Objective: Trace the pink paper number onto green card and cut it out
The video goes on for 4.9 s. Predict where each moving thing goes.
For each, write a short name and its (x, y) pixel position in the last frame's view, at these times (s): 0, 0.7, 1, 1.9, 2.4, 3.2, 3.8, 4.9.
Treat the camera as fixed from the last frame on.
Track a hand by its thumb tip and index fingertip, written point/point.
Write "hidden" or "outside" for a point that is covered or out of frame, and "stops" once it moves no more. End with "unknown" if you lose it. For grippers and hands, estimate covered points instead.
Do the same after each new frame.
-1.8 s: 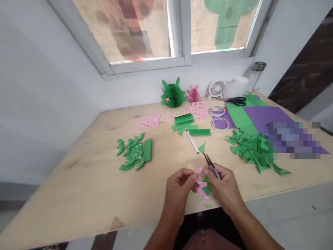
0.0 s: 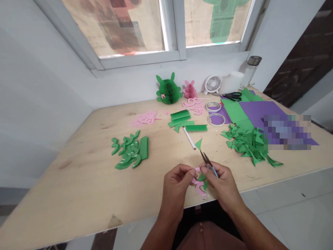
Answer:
pink paper number 3 on green card: (198, 182) (197, 181) (197, 181) (198, 180) (197, 179) (197, 180) (190, 173) (191, 167)
left hand: (196, 170)/(196, 175) (197, 171)/(196, 174) (198, 171)/(196, 175) (195, 174)/(195, 176) (195, 174)/(195, 176) (195, 176)/(194, 179) (186, 168)/(186, 171) (186, 165)/(184, 166)
right hand: (200, 167)/(196, 171) (199, 169)/(197, 176) (199, 169)/(197, 174) (201, 166)/(200, 171) (200, 166)/(200, 170) (199, 166)/(200, 172) (204, 171)/(200, 175) (210, 170)/(201, 171)

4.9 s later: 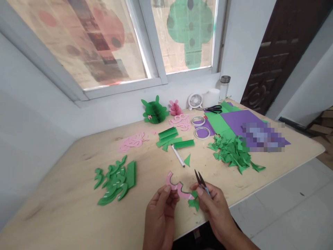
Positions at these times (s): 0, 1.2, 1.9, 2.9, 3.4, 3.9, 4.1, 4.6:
pink paper number 3 on green card: (178, 188) (184, 189) (179, 188) hidden hidden hidden (176, 185) (175, 199)
blue-handled thread snips: (202, 183) (190, 179) stops
right hand: (197, 188)/(190, 190) (192, 183)/(191, 179) (252, 146)/(251, 140) (254, 140)/(261, 129) (253, 138)/(259, 126) (255, 135)/(262, 127) (252, 141)/(253, 135) (178, 193)/(175, 191)

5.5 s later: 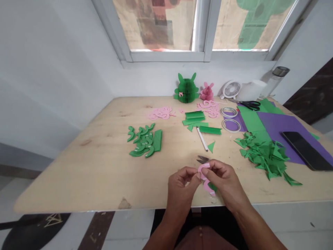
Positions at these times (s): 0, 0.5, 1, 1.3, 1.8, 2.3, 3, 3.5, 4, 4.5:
pink paper number 3 on green card: (206, 179) (205, 180) (205, 189) (207, 193) (207, 194) (208, 195) (206, 190) stops
left hand: (202, 174)/(203, 178) (203, 172)/(203, 177) (202, 176)/(201, 181) (203, 178)/(201, 183) (205, 179)/(202, 183) (206, 179)/(203, 183) stops
right hand: (201, 168)/(201, 173) (202, 166)/(202, 173) (203, 175)/(200, 167) (203, 178)/(201, 172) (205, 179)/(201, 171) (206, 178)/(202, 172) (210, 174)/(207, 179) (211, 174)/(209, 182) stops

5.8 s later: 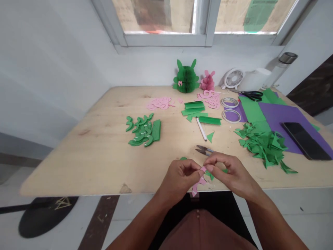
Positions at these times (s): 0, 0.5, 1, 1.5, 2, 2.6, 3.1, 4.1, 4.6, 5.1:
pink paper number 3 on green card: (200, 177) (202, 170) (197, 165) (195, 166) (195, 166) (194, 167) (193, 168) (197, 165) stops
left hand: (208, 172)/(206, 180) (206, 177)/(204, 173) (207, 170)/(202, 168) (203, 166)/(201, 173) (203, 167)/(199, 170) (204, 166)/(201, 173) (202, 166)/(199, 173) (209, 169)/(209, 171) (197, 165)/(201, 173) (198, 166)/(201, 172)
right hand: (207, 166)/(204, 171) (210, 161)/(209, 167) (211, 158)/(210, 163) (208, 162)/(206, 166) stops

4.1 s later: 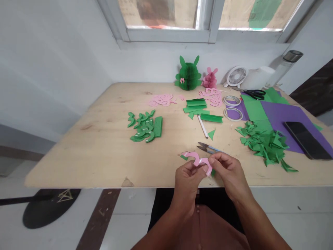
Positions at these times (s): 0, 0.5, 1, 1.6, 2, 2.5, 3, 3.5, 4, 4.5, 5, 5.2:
left hand: (210, 165)/(210, 167) (199, 161)/(202, 169) (200, 161)/(202, 168) (199, 162)/(202, 168) (198, 161)/(202, 167) (203, 164)/(203, 164) (203, 162)/(205, 163) (198, 165)/(191, 159) (196, 164)/(191, 158) (196, 165)/(190, 159) (195, 166)/(186, 157) (196, 166)/(190, 159)

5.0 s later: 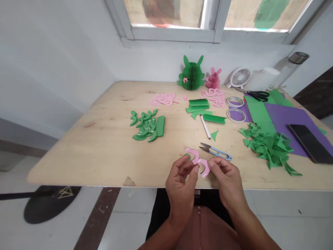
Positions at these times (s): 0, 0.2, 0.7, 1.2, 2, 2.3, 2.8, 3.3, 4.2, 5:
left hand: (199, 167)/(189, 158) (199, 167)/(192, 160) (196, 168)/(192, 162) (196, 169)/(193, 162) (206, 176)/(204, 172) (204, 175)/(204, 172) (204, 177)/(205, 173) (203, 175)/(204, 176) (203, 176)/(204, 178) (201, 162)/(199, 166)

